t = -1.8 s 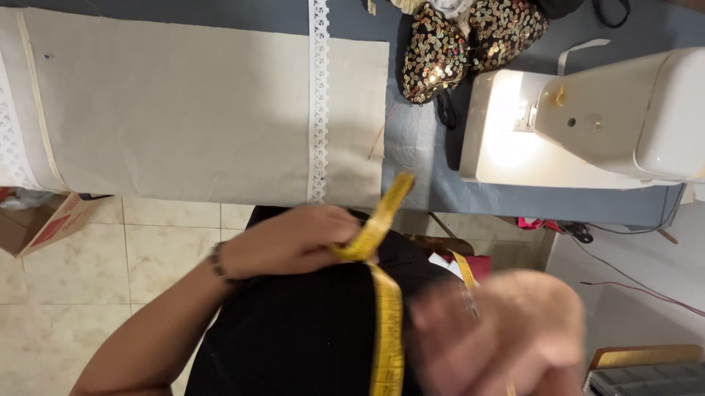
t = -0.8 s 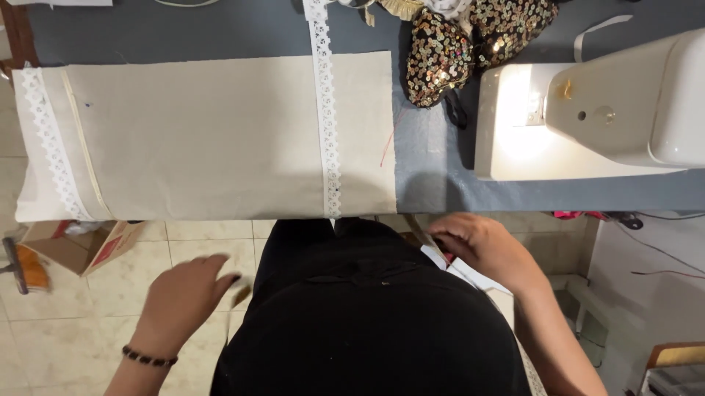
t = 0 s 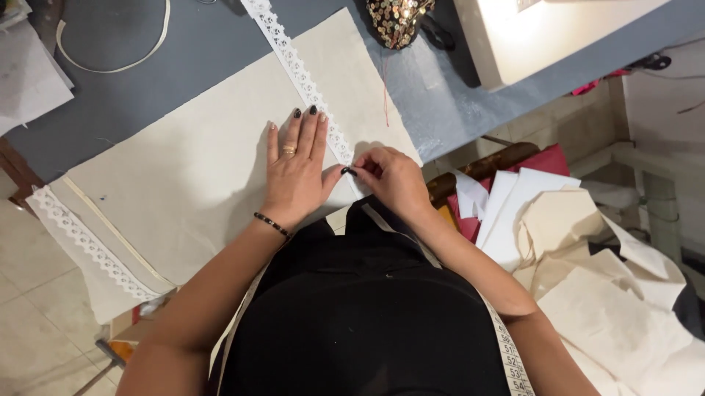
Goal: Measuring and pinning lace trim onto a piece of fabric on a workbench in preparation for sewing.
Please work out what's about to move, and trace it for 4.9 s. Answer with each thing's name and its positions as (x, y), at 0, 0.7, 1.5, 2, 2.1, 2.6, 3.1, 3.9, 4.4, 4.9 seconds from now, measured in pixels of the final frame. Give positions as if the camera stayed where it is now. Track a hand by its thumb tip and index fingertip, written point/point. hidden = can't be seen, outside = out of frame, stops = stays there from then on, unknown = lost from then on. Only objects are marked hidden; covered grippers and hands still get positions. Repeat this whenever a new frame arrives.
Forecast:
long white lace strip: (311, 99) (319, 107) (315, 100) (305, 95) (303, 95) (301, 98) (290, 82) (294, 82) (293, 82) (288, 84)
left hand: (345, 169)/(322, 118) (326, 144)/(324, 111) (278, 50)/(253, 27) (268, 49)/(242, 29) (267, 50)/(241, 30) (269, 48)/(246, 36) (268, 44)/(243, 33) (285, 61)/(274, 60) (280, 58)/(273, 53) (274, 53)/(264, 53)
right hand: (354, 173)/(359, 166) (413, 182)/(415, 175) (369, 177)/(362, 173) (361, 177)/(353, 172) (360, 177)/(352, 172) (361, 177)/(353, 171) (306, 124)/(304, 128) (306, 122)/(303, 124) stops

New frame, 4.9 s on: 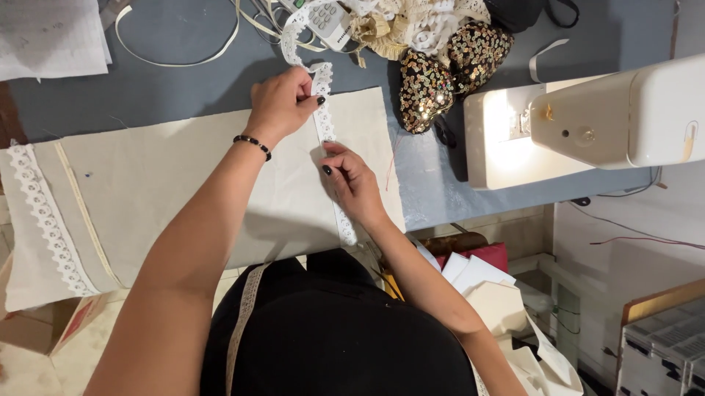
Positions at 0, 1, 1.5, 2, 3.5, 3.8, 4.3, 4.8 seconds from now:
long white lace strip: (326, 132) (330, 173) (332, 171) (333, 171) (334, 173) (334, 175) (309, 157) (309, 157)
beige fabric panel: (182, 181) (182, 181) (182, 181) (182, 181) (182, 181) (182, 181) (182, 181) (161, 220)
left hand: (312, 99)/(304, 96) (319, 107)/(294, 105) (317, 108)/(303, 110) (324, 116)/(314, 111) (319, 112)/(315, 111) (315, 104)/(312, 100) (277, 114)/(257, 105) (83, 180)/(57, 149)
right hand: (330, 168)/(322, 166) (328, 141)/(326, 134) (327, 135)/(327, 133) (327, 131)/(327, 131) (331, 127)/(329, 128) (327, 132)/(337, 124) (340, 111)/(333, 90) (369, 97)/(365, 90)

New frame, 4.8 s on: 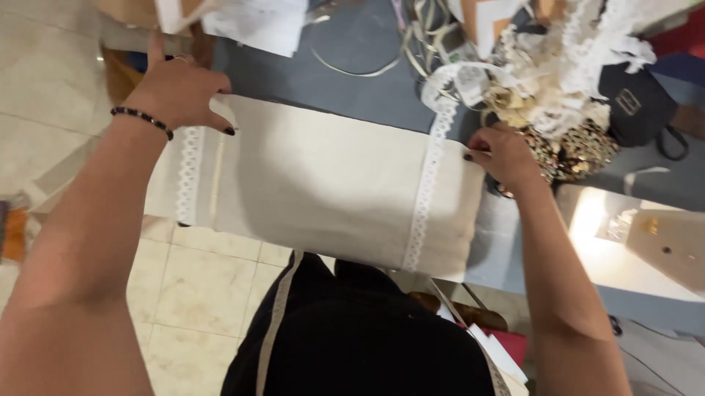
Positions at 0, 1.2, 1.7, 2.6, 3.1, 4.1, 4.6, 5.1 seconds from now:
yellow measuring tape: (275, 319) (275, 319) (275, 319) (275, 319) outside (462, 360) outside (432, 387)
long white lace strip: (427, 181) (427, 181) (427, 181) (394, 228) (406, 231) stops
beige fabric panel: (319, 187) (293, 145) (309, 184) (303, 209) (329, 274) stops
left hand: (234, 131)/(224, 100) (334, 224)/(347, 196) (336, 287)/(335, 279) (365, 286)/(358, 270) (360, 347)/(359, 348) (328, 378)/(325, 381) (404, 324)/(415, 326) (404, 284)/(415, 277)
right hand: (474, 154)/(473, 147) (455, 216)/(458, 203) (435, 277)/(433, 268) (414, 298)/(419, 301) outside (487, 378)/(469, 365) (432, 330)/(416, 322) (438, 271)/(435, 269)

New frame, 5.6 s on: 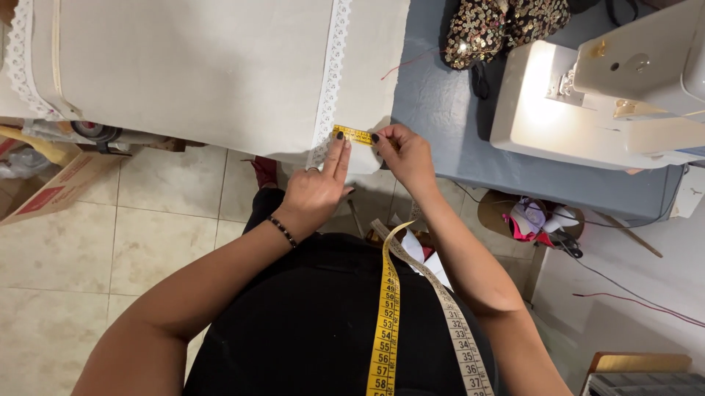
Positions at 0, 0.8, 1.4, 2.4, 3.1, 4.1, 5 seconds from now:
yellow measuring tape: (389, 275) (388, 278) (382, 277) (383, 284) (379, 288) (357, 291) (355, 294)
long white lace strip: (333, 72) (333, 72) (333, 72) (332, 89) (327, 107) (325, 112) (327, 114)
beige fabric panel: (204, 72) (204, 72) (204, 72) (213, 80) (214, 101) (213, 107) (228, 104)
left hand: (345, 183)/(348, 144) (348, 188)/(345, 139) (350, 186)/(347, 138) (316, 178)/(308, 169) (322, 186)/(315, 191) (329, 189)/(325, 188) (329, 188)/(325, 187)
right hand: (376, 138)/(378, 141) (390, 138)/(388, 137) (398, 140)/(401, 137) (396, 146)/(402, 138) (378, 234)/(379, 218) (375, 195)/(369, 187) (369, 200)/(368, 182)

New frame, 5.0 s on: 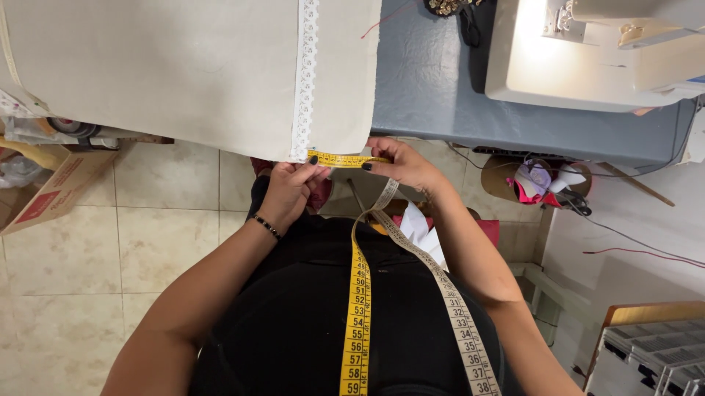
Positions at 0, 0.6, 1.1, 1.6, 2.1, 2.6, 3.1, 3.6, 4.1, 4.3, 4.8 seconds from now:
yellow measuring tape: (360, 270) (359, 271) (363, 269) (363, 268) (359, 269) (346, 272) stops
beige fabric panel: (187, 66) (191, 69) (185, 71) (185, 71) (181, 72) (180, 76) (177, 75) stops
left hand: (319, 160)/(316, 161) (318, 159)/(313, 153) (321, 162)/(314, 153) (307, 154)/(304, 158) (304, 154)/(301, 163) (305, 157)/(304, 163) (306, 156)/(303, 161) (301, 152)/(301, 165) (309, 159)/(307, 167) (311, 161)/(308, 167) (299, 147)/(303, 161)
right hand: (363, 168)/(360, 150) (366, 167)/(363, 158) (369, 167)/(363, 158) (376, 172)/(371, 160) (327, 164)/(321, 152) (314, 157)/(316, 148) (322, 159)/(325, 154) (325, 159)/(329, 155) (323, 156)/(329, 153) (326, 158)/(330, 153) (325, 163)/(330, 158)

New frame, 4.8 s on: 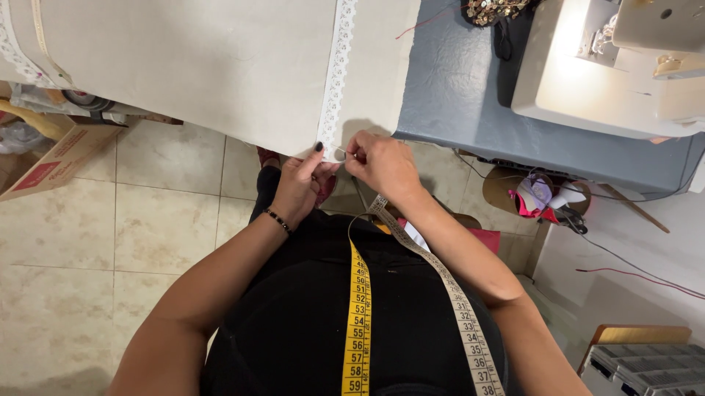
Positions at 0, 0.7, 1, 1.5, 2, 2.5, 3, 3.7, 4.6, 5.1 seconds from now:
yellow measuring tape: (360, 275) (361, 275) (362, 275) (364, 276) (362, 275) (361, 274) (363, 274) (360, 275) (361, 242) (362, 123)
long white lace strip: (337, 77) (336, 78) (335, 77) (337, 79) (337, 79) (340, 78) (339, 77) (340, 78) (344, 16) (344, 16)
beige fabric panel: (209, 64) (211, 64) (212, 64) (213, 66) (213, 67) (213, 66) (212, 66) (212, 67) outside outside
left hand: (325, 143)/(326, 157) (330, 154)/(326, 159) (330, 156)/(326, 161) (331, 159)/(326, 156) (329, 158)/(324, 157) (329, 158)/(325, 157) (334, 149)/(333, 153) (329, 159)/(324, 159) (344, 188)/(354, 164) (335, 97)/(347, 83)
right hand: (349, 161)/(354, 156) (349, 154)/(355, 150) (353, 154)/(358, 149) (350, 156)/(351, 150) (348, 157)/(352, 154) (343, 155)/(349, 153) (346, 154)/(343, 149) (364, 169)/(369, 166) (421, 192)/(407, 186) (418, 100)/(413, 94)

